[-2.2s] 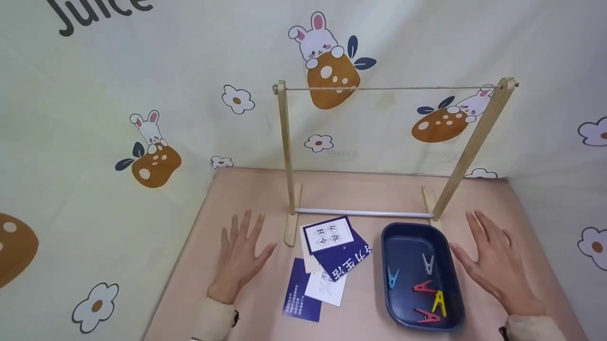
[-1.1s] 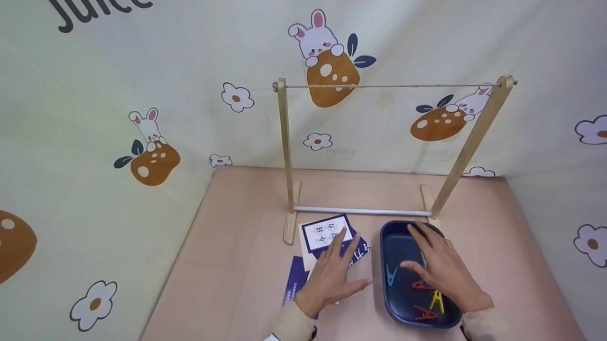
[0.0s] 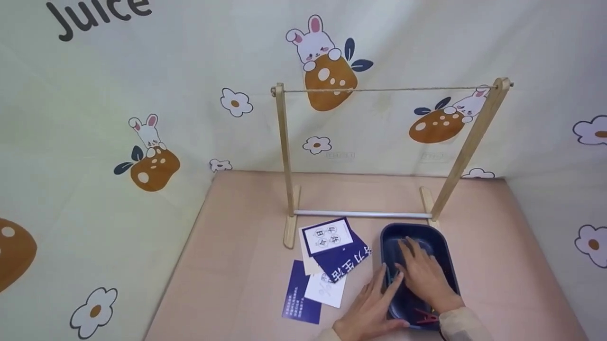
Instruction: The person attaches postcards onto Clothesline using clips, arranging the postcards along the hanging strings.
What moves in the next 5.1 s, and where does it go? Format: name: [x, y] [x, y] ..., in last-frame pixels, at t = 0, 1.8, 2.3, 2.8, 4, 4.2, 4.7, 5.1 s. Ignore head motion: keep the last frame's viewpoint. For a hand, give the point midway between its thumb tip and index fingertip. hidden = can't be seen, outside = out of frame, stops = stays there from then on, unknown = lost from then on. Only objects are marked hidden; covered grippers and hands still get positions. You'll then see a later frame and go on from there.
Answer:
light blue clothespin: [391, 278] hidden hidden hidden [386, 261] [384, 265] [383, 271] [380, 278]
left hand: [402, 301] [395, 301] [395, 303] [393, 300] [338, 258] [332, 254] [329, 251] [326, 251]

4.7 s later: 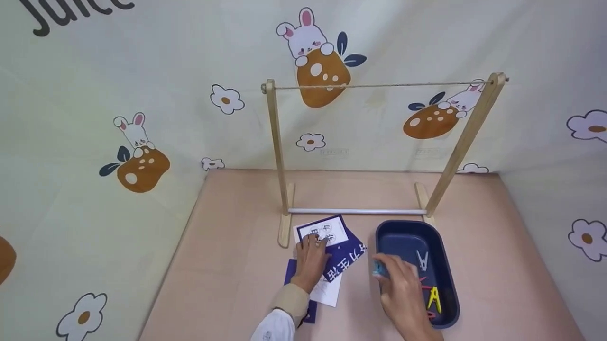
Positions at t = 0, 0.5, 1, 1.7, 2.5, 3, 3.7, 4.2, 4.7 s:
light blue clothespin: [378, 270] [376, 277] [375, 281] [375, 281] [376, 282] [376, 284] [373, 268] [373, 234] [376, 191]
white postcard with navy border: [322, 233] [323, 234] [323, 234] [324, 235] [322, 243] [318, 243] [318, 228] [318, 213] [310, 193]
left hand: [324, 249] [321, 249] [318, 247] [317, 249] [315, 253] [310, 251] [306, 239] [303, 222] [293, 204]
right hand: [372, 268] [368, 276] [368, 281] [368, 283] [369, 282] [368, 284] [366, 268] [367, 234] [371, 192]

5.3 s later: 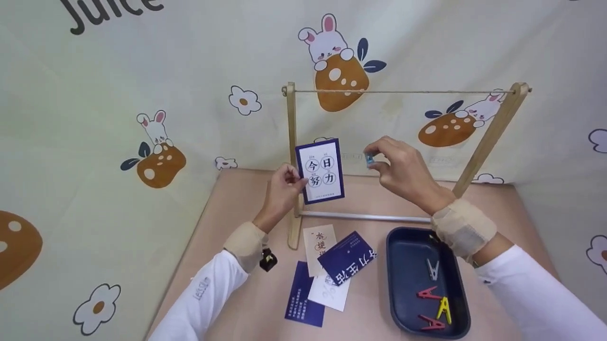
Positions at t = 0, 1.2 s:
light blue clothespin: [370, 160] [334, 77]
white postcard with navy border: [321, 171] [311, 128]
left hand: [299, 183] [288, 141]
right hand: [364, 161] [334, 70]

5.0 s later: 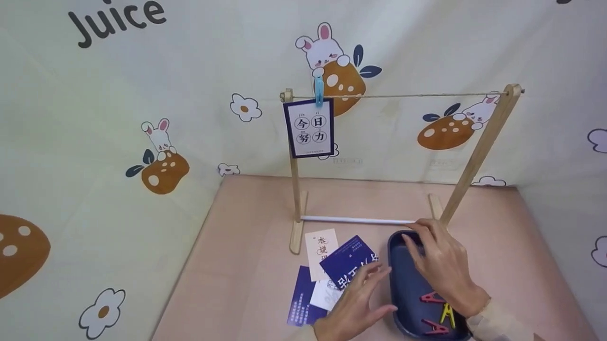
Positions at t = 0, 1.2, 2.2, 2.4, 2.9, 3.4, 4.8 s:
gray clothespin: [434, 272] [434, 272] [432, 270] [432, 271] [431, 275] [430, 278] [410, 256]
left hand: [392, 291] [411, 329] [410, 338] outside [410, 336] [406, 334] [402, 319]
right hand: [402, 234] [422, 264] [426, 274] [426, 275] [427, 280] [428, 284] [407, 253]

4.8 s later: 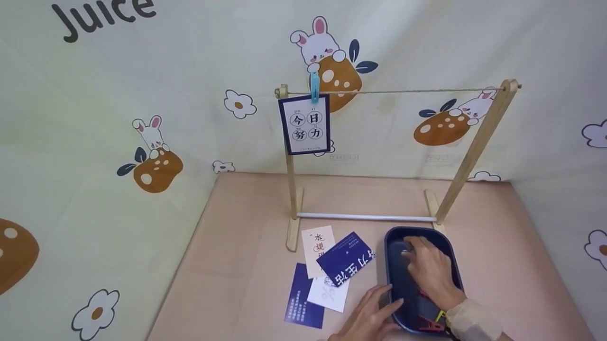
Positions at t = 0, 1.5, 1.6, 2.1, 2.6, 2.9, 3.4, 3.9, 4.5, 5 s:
gray clothespin: [407, 253] [395, 257] [393, 258] [393, 263] [394, 268] [393, 270] [393, 257] [391, 217] [372, 152] [359, 93]
navy postcard with large white characters: [345, 259] [349, 256] [349, 256] [354, 261] [355, 272] [355, 274] [354, 262] [342, 220] [338, 174] [329, 134]
left hand: [398, 315] [344, 266] [343, 266] [340, 267] [339, 273] [340, 277] [338, 268] [326, 232] [320, 187] [311, 150]
right hand: [404, 249] [388, 256] [387, 257] [387, 263] [388, 268] [387, 271] [387, 258] [387, 217] [367, 146] [356, 85]

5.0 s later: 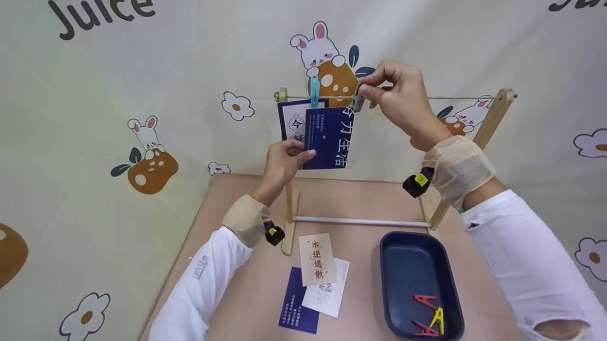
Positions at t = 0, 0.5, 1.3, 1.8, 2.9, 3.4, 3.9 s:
gray clothespin: [358, 99] [353, 84] [351, 91] stops
left hand: [309, 154] [314, 147] [312, 144] [313, 149] [313, 168] [328, 196] [353, 227]
right hand: [356, 91] [350, 74] [346, 81] [342, 86] [365, 113] [382, 152] [387, 198]

